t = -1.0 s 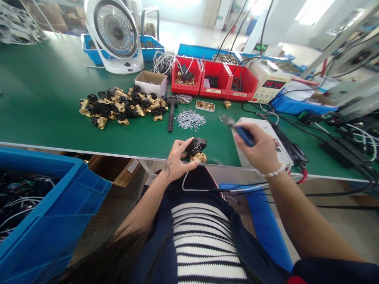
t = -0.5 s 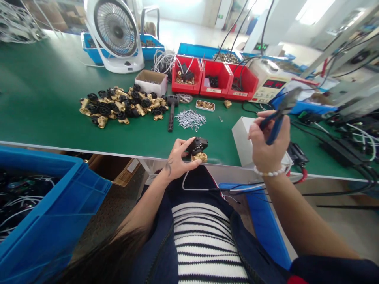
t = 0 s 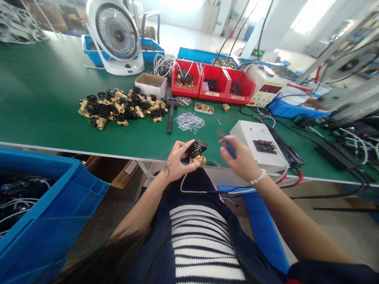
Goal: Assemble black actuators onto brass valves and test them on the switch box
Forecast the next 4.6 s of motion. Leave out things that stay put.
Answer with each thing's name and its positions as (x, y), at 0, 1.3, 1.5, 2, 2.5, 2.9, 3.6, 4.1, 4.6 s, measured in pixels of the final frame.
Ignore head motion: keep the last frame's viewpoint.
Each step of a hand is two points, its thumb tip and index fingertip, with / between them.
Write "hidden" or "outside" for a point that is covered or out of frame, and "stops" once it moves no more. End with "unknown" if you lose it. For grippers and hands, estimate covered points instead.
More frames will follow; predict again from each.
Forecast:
black actuator with brass valve: (197, 152) (197, 152) (196, 153) (198, 152) (197, 153) (197, 153) (196, 155) (185, 148) (181, 146)
blue-handled cutting pliers: (227, 145) (255, 128) (212, 153) (239, 133) (239, 143) (211, 154) (209, 154) stops
dark gray mallet: (171, 111) (171, 111) (171, 111) (171, 111) (171, 111) (171, 111) (171, 111) (171, 111) (184, 121)
left hand: (199, 164)/(196, 141) (198, 164)/(196, 141) (198, 164)/(196, 141) (198, 164)/(196, 142) (199, 165)/(198, 142) (198, 164)/(196, 142) (200, 166)/(196, 143) (190, 160)/(182, 138) (184, 157)/(176, 137)
right hand: (228, 145)/(228, 138) (236, 136)/(236, 131) (224, 146)/(224, 142) (233, 139)/(230, 134) (230, 142)/(229, 137) (220, 150)/(219, 146) (202, 151)/(202, 154) (192, 124)/(195, 124) unknown

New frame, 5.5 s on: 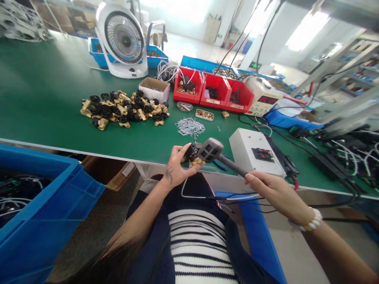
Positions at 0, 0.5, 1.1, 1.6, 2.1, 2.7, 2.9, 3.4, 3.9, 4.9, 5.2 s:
dark gray mallet: (220, 157) (250, 135) (218, 155) (232, 145) (242, 133) (258, 123) (219, 152) (242, 134) (211, 125) (217, 143) (219, 149)
right hand: (250, 174)/(249, 184) (262, 163)/(258, 176) (249, 169)/(257, 184) (250, 168)/(259, 184) (256, 161)/(261, 177) (254, 158)/(261, 176) (241, 170)/(255, 185) (245, 163)/(255, 180) (211, 152)/(211, 149) unknown

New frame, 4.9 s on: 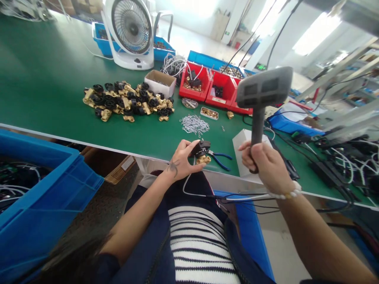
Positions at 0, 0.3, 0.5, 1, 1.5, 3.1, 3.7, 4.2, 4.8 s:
dark gray mallet: (226, 144) (227, 150) (271, 127) (224, 155) (250, 137) (221, 155) (263, 131) (219, 157) (231, 136)
left hand: (204, 164)/(201, 141) (203, 165)/(202, 142) (204, 164)/(202, 142) (203, 164)/(202, 142) (203, 163)/(202, 142) (204, 164)/(203, 143) (204, 163)/(203, 142) (205, 163)/(203, 142) (207, 165)/(202, 149)

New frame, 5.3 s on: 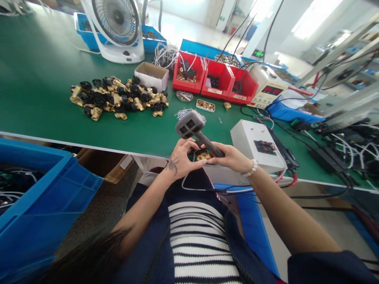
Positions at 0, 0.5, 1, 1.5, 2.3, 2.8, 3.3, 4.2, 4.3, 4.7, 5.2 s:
dark gray mallet: (200, 136) (258, 125) (252, 138) (225, 152) (228, 152) (259, 128) (170, 107) (147, 124) stops
left hand: (203, 160)/(198, 151) (206, 159)/(198, 151) (209, 158)/(199, 138) (209, 158)/(199, 137) (207, 159)/(200, 137) (206, 157)/(199, 136) (205, 157)/(198, 139) (203, 159)/(195, 147) (204, 161)/(196, 149) (205, 164)/(199, 154) (206, 163)/(199, 154)
right hand: (206, 163)/(199, 145) (258, 148)/(245, 155) (256, 157)/(258, 174) (244, 166)/(256, 178) (243, 163)/(255, 177) (250, 153)/(259, 170) (185, 125)/(177, 113) (203, 159)/(197, 142) (206, 164)/(199, 145) (207, 166)/(201, 154) (213, 157)/(215, 146)

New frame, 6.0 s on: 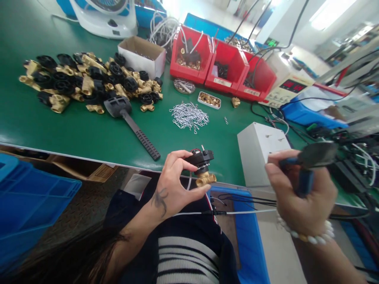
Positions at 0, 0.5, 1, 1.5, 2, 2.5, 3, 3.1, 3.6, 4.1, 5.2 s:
blue-handled cutting pliers: (307, 164) (225, 176) (333, 169) (224, 175) (248, 170) (265, 169) (231, 171) (296, 165) (222, 176) (284, 167) (287, 171)
right hand: (256, 167)/(253, 159) (239, 176)/(231, 171) (264, 164)/(265, 160) (244, 171)/(239, 168) (251, 167)/(242, 164) (249, 171)/(241, 166) (245, 172)/(235, 167) (257, 165)/(252, 159) (243, 173)/(235, 170) (252, 163)/(247, 158) (251, 165)/(245, 160)

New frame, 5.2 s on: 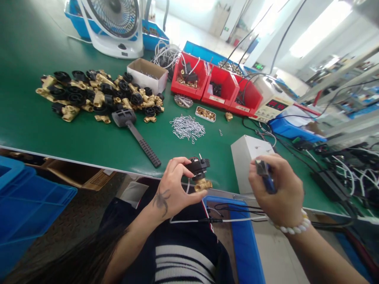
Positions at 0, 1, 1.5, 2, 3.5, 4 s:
black actuator with brass valve: (200, 174) (200, 174) (201, 175) (202, 174) (200, 173) (217, 179)
blue-handled cutting pliers: (266, 175) (244, 173) (214, 185) (216, 186) (228, 170) (235, 164)
left hand: (201, 188)/(192, 179) (201, 188)/(192, 179) (203, 189)/(196, 178) (208, 189)/(198, 177) (202, 186)/(194, 178) (217, 191)/(216, 186)
right hand: (242, 173)/(236, 168) (238, 176)/(229, 171) (222, 186)/(214, 177) (206, 190)/(198, 175) (217, 174)/(216, 168) (221, 179)/(210, 158)

